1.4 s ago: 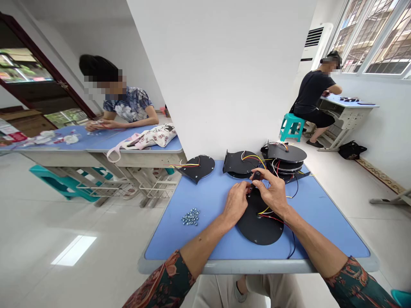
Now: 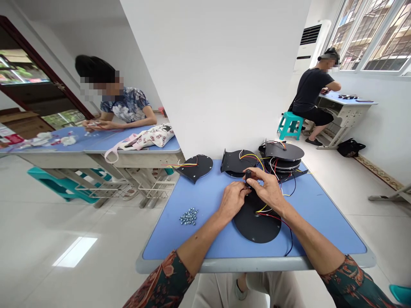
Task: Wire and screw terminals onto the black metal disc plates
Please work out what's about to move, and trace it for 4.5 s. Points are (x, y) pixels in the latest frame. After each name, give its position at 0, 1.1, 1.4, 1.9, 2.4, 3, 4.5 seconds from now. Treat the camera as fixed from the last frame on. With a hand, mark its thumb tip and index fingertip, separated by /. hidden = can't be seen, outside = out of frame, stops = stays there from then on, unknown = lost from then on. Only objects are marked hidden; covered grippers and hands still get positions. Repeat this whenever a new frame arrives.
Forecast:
right hand: (248, 179)/(243, 172) (249, 178)/(244, 178) (249, 178)/(247, 173) (251, 179)/(245, 180) (251, 182)/(242, 176) stops

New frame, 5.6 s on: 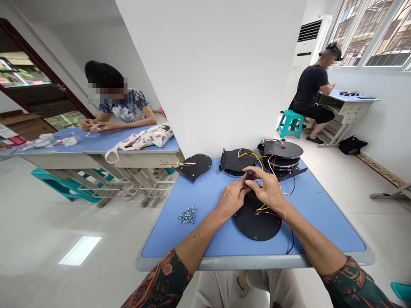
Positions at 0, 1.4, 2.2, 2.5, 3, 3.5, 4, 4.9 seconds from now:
right hand: (249, 181)/(242, 171) (246, 181)/(244, 178) (248, 182)/(242, 178) (248, 182)/(242, 180) (249, 182)/(242, 179) stops

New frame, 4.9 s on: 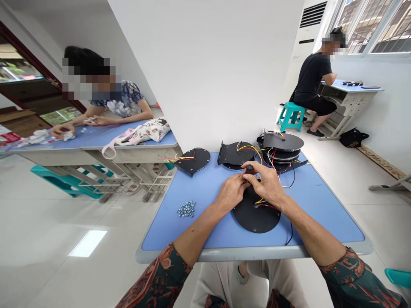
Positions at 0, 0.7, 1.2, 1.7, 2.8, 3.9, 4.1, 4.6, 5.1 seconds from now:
right hand: (245, 174)/(241, 169) (246, 175)/(240, 170) (245, 175)/(240, 171) (245, 175)/(240, 171) (246, 175)/(240, 170) (249, 172)/(243, 165) (247, 172)/(243, 165) (247, 171)/(243, 163) (250, 172)/(244, 161)

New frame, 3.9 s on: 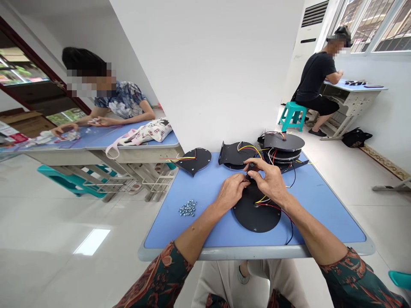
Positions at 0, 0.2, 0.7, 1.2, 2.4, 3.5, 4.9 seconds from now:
black-handled screwdriver: (252, 169) (252, 169) (253, 169) (251, 169) (252, 169) (256, 168) (284, 178)
left hand: (246, 181)/(247, 187) (246, 181)/(247, 185) (246, 181)/(247, 185) (246, 181)/(247, 186) (247, 182)/(246, 186) (243, 184)/(248, 183) (186, 200)/(191, 196)
right hand: (250, 172)/(244, 164) (247, 172)/(244, 165) (248, 171)/(244, 163) (251, 171)/(244, 161) (248, 170)/(245, 162) (250, 168)/(247, 160) (279, 170)/(281, 171)

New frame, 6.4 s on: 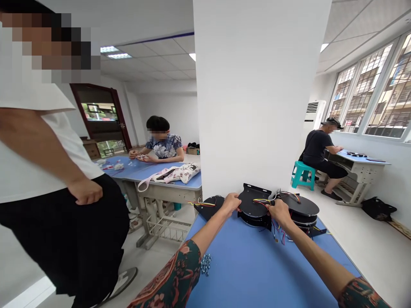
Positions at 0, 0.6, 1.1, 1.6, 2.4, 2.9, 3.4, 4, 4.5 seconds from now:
black disc plate with wires: (211, 206) (211, 206) (209, 206) (208, 207) (263, 265) (264, 258) (259, 257) stops
black-handled screwdriver: (273, 204) (277, 213) (297, 224) (311, 249) (306, 235) (307, 242) (301, 245) stops
right hand: (267, 205)/(268, 210) (271, 212)/(273, 217) (289, 220)/(288, 215) (296, 237)/(293, 238) (304, 219)/(294, 222) (308, 225)/(295, 229) (300, 229)/(288, 235) (296, 232)/(285, 238) (296, 232)/(285, 237)

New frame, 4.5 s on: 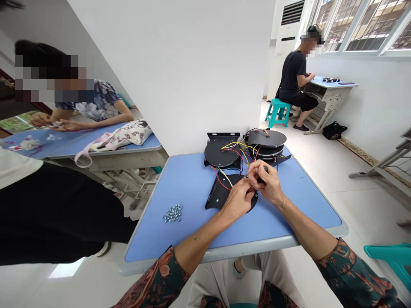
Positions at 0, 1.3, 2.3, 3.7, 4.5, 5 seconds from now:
right hand: (259, 166)/(249, 173) (253, 170)/(252, 168) (253, 171)/(249, 166) (256, 174)/(251, 171) (251, 174)/(247, 168) (255, 169)/(248, 164)

